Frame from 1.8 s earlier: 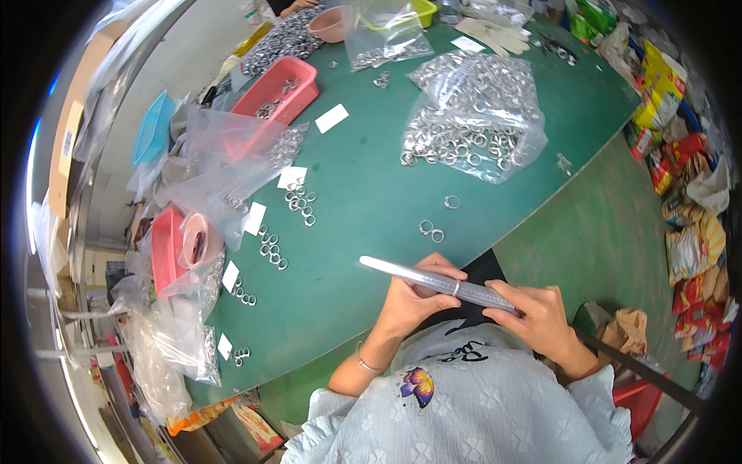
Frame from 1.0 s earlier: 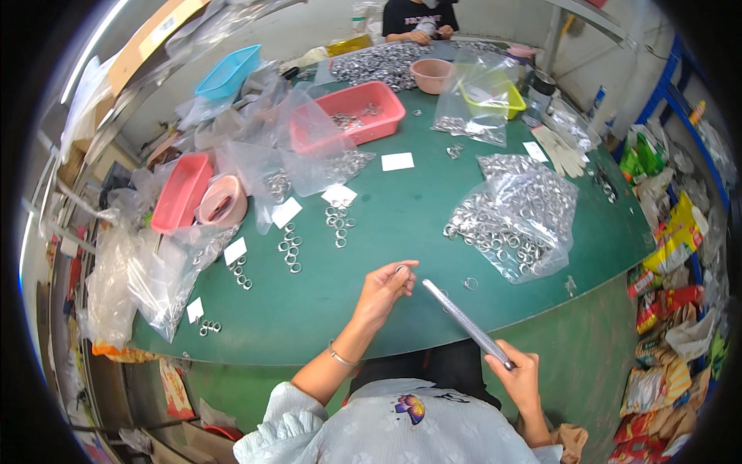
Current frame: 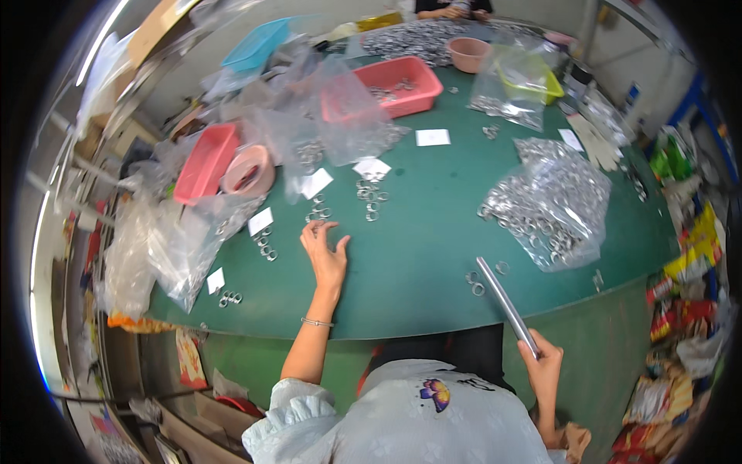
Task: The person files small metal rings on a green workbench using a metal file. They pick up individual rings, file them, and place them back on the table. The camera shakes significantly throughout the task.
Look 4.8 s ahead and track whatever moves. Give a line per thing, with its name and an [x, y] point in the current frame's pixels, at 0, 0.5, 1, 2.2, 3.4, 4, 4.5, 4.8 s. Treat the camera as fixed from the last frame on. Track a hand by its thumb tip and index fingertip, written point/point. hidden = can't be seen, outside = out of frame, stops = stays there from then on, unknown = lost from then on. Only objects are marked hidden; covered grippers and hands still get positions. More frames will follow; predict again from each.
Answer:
tapered metal ring-sizing rod: [508, 306] [541, 305] [516, 321] [486, 326] [485, 328] [482, 327] stops
small silver ring: [360, 248] [327, 247] stops
small silver ring: [502, 267] [504, 263] [489, 270] [508, 342] [507, 342] [505, 342] stops
left hand: [349, 239]/[341, 226] [501, 271]/[507, 258] [484, 284]/[492, 262] [501, 355]/[511, 333] [498, 355]/[508, 334] stops
right hand: [522, 344]/[527, 335] [542, 344]/[547, 335] [529, 360]/[536, 347] [507, 367]/[524, 345] unknown

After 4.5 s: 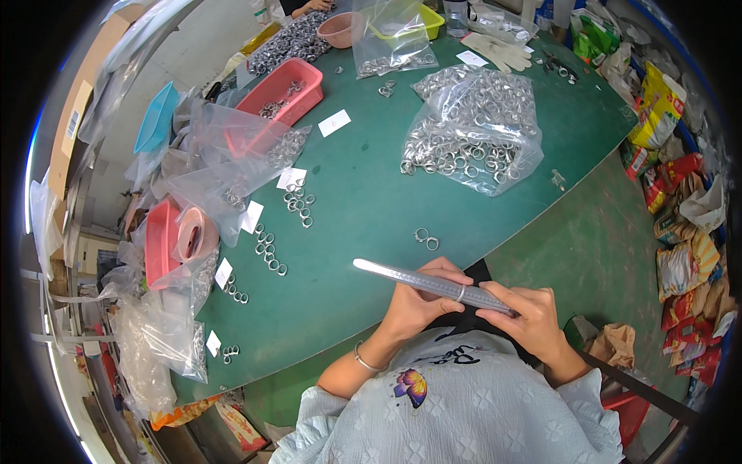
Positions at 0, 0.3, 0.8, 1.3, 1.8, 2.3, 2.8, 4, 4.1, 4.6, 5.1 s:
tapered metal ring-sizing rod: [435, 287] [434, 285] [433, 282] [491, 247] [497, 239] [457, 253] [440, 279] [427, 309] [427, 308] [428, 304] [443, 278]
small silver ring: [282, 269] [282, 269] [282, 269] [282, 269] [282, 269] [278, 270] [361, 265] [451, 311] [451, 311] [449, 306] hidden
small silver ring: [461, 293] [460, 291] [458, 288] [376, 172] [383, 100] stops
left hand: [465, 309]/[468, 280] [466, 307]/[468, 279] [464, 302]/[464, 275] [385, 176]/[377, 161] [388, 125]/[376, 112] [290, 275]/[282, 268] [367, 272]/[357, 258] [454, 332]/[454, 298] [454, 331]/[455, 297] [452, 321]/[452, 292] [398, 273]/[392, 251]

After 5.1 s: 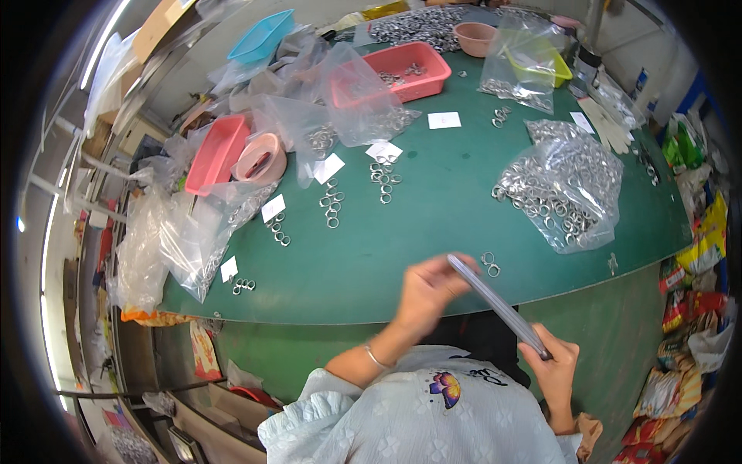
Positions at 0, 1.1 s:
tapered metal ring-sizing rod: [497, 305] [544, 291]
left hand: [468, 284]/[470, 262] [485, 264]/[492, 250]
right hand: [520, 346]/[532, 329] [550, 331]/[557, 320]

